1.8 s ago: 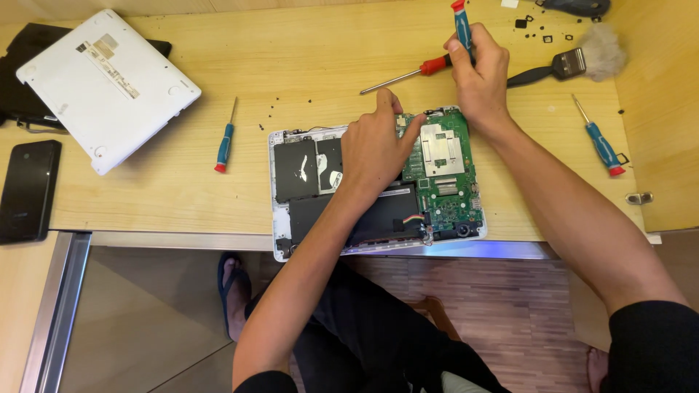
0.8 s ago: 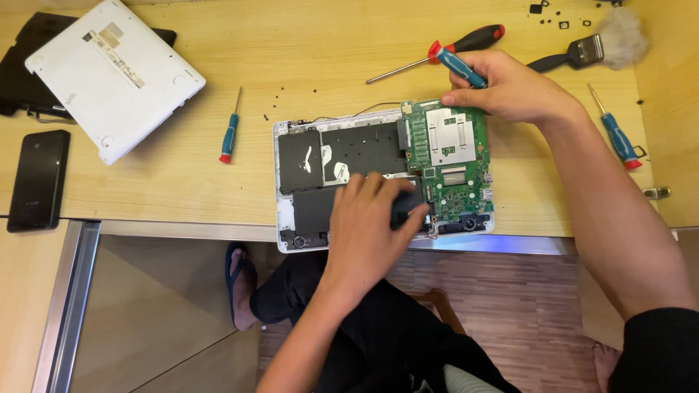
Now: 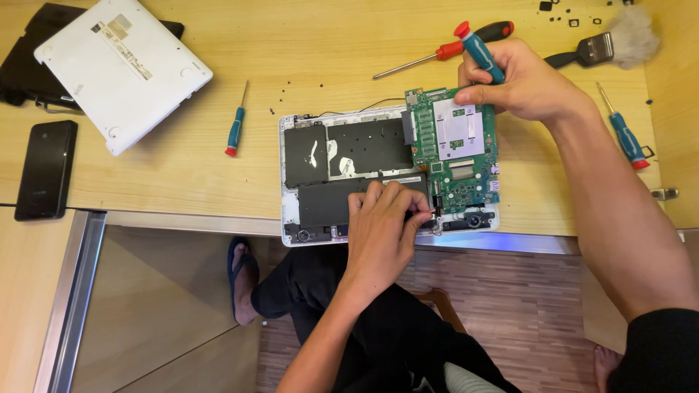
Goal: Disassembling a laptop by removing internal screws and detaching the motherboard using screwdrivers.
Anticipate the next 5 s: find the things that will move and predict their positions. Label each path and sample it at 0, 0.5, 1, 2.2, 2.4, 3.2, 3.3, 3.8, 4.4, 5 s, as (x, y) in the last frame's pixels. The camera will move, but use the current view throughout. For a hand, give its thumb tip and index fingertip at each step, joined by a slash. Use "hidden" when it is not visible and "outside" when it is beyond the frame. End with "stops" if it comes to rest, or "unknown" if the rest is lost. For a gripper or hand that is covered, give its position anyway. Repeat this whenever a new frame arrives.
green laptop motherboard: (455, 148) (461, 102) (462, 116) (462, 124) (458, 105) (291, 11) (295, 8) (303, 15) stops
small teal screwdriver with red cap: (489, 64) (528, 23) (515, 28) (515, 31) (534, 11) (483, 52) (495, 40) (531, 10) (510, 67) (499, 107)
large red and black screwdriver: (447, 51) (447, 51) (447, 51) (447, 51) (447, 51) (447, 51) (447, 51) (447, 51) (447, 51) (447, 32)
left hand: (429, 211)/(426, 213) (424, 157)/(407, 116) (430, 162)/(415, 115) (437, 128)/(430, 143) (430, 110)/(430, 115) (299, 7)/(286, 21) (304, 6)/(283, 25) (439, 89)/(459, 77) (426, 98)/(444, 87) (389, 64)/(394, 61)
right hand: (454, 100)/(494, 83) (479, 47)/(518, 45) (470, 56)/(509, 53) (473, 56)/(506, 54) outside/(497, 3) (460, 45)/(479, 67) (474, 33)/(492, 60) (505, 5)/(507, 31) (507, 81)/(490, 83) (476, 80)/(473, 76)

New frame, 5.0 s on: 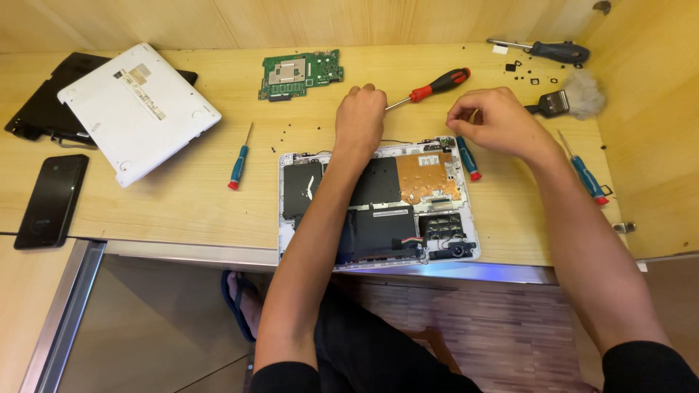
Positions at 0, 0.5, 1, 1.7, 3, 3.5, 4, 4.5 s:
large red and black screwdriver: (418, 95) (469, 62) (462, 79) (498, 55) (455, 87) (455, 89) (452, 101) (451, 100)
tiny green circuit board: (447, 143) (447, 143) (447, 143) (448, 147) (329, 96) stops
left hand: (377, 114)/(381, 111) (435, 117)/(441, 108) (448, 128)/(452, 116) (444, 147)/(442, 145) (442, 140)/(441, 139) (440, 137)/(438, 141) (443, 142)/(449, 137) (443, 147)/(441, 137)
right hand: (451, 129)/(449, 125) (442, 104)/(450, 94) (447, 106)/(459, 72) (486, 73)/(502, 53) (446, 104)/(458, 87) (446, 107)/(457, 90) (443, 121)/(442, 107) (436, 131)/(435, 111)

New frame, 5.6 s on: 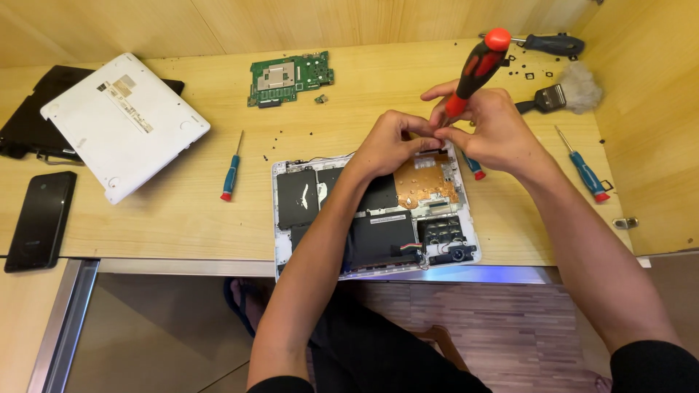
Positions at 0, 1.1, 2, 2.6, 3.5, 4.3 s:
large red and black screwdriver: (457, 103) (479, 83) (492, 77) (466, 95) (450, 107) (443, 113)
left hand: (443, 150)/(444, 140) (425, 148)/(426, 133) (329, 107)/(332, 113) (357, 131)/(358, 121) (431, 142)/(436, 135) (433, 151)/(426, 144)
right hand: (435, 136)/(425, 102) (450, 100)/(457, 89) (463, 88)/(467, 84) (443, 106)/(446, 105) (432, 116)/(436, 115) (428, 133)/(424, 120)

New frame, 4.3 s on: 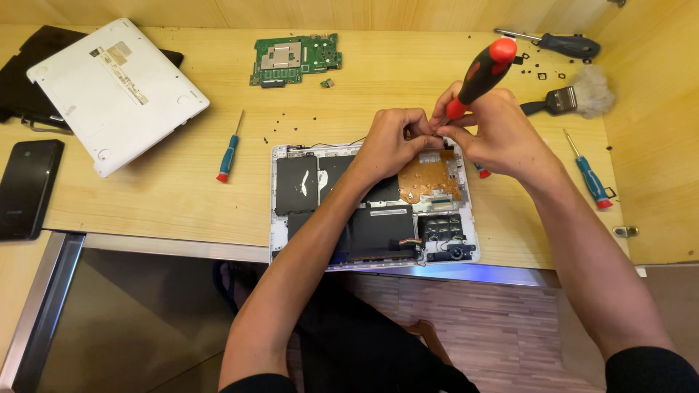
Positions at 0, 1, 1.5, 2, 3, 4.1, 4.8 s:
large red and black screwdriver: (457, 107) (450, 90) (446, 96) (470, 102) (506, 85) (501, 91) (498, 93)
left hand: (440, 146)/(434, 138) (445, 143)/(440, 125) (448, 148)/(440, 129) (443, 142)/(437, 126) (424, 140)/(424, 140) stops
right hand: (439, 127)/(436, 113) (430, 122)/(441, 108) (431, 122)/(433, 110) (444, 110)/(445, 96) (474, 79)/(479, 83) (471, 85)/(477, 89) (469, 88)/(474, 92)

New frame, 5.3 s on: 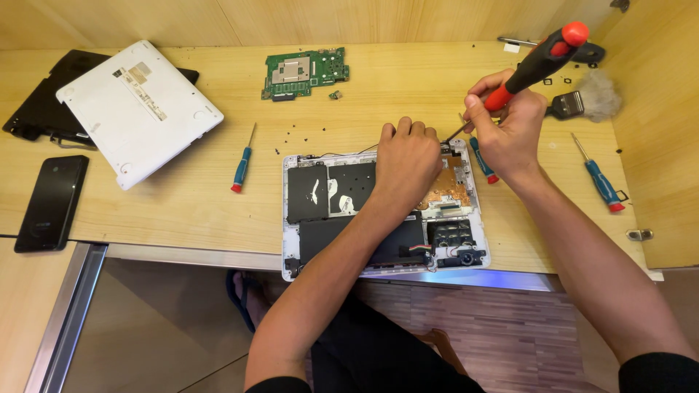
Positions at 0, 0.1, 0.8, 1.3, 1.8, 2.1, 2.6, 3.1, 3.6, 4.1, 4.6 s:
large red and black screwdriver: (498, 98) (498, 98) (487, 103) (485, 105) (473, 102) (481, 92) (472, 110) (490, 90) (511, 74) (503, 79) (503, 80)
left hand: (430, 150)/(425, 145) (432, 152)/(423, 146) (434, 155)/(429, 149) (427, 155)/(427, 150) (444, 140)/(446, 138) (450, 139)/(448, 137) (444, 142)/(447, 135) (431, 147)/(428, 151) (433, 137)/(431, 147) (436, 151)/(430, 140) (440, 151)/(430, 146)
right hand: (469, 95)/(474, 98) (468, 95)/(473, 98) (456, 102)/(459, 103) (454, 104)/(457, 104) (439, 125)/(447, 95) (441, 126)/(454, 93) (444, 131)/(440, 99) (457, 116)/(464, 107) (472, 94)/(482, 89) (465, 99)/(474, 94) (464, 98)/(474, 93)

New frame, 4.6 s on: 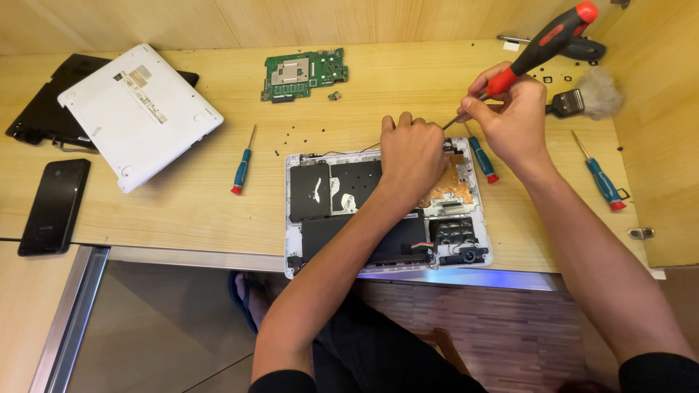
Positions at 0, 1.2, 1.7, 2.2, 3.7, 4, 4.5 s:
large red and black screwdriver: (500, 82) (507, 83) (505, 86) (496, 93) (483, 100) (481, 103) (475, 105)
left hand: (438, 153)/(428, 148) (440, 141)/(445, 147) (438, 148)/(446, 152) (440, 143)/(444, 150) (428, 145)/(430, 146) (432, 145)/(433, 143) (432, 153)/(428, 148)
right hand: (461, 99)/(471, 94) (468, 96)/(481, 93) (470, 94)/(483, 94) (465, 99)/(472, 95) (460, 107)/(462, 99) (459, 110)/(461, 101) (455, 113)/(456, 104)

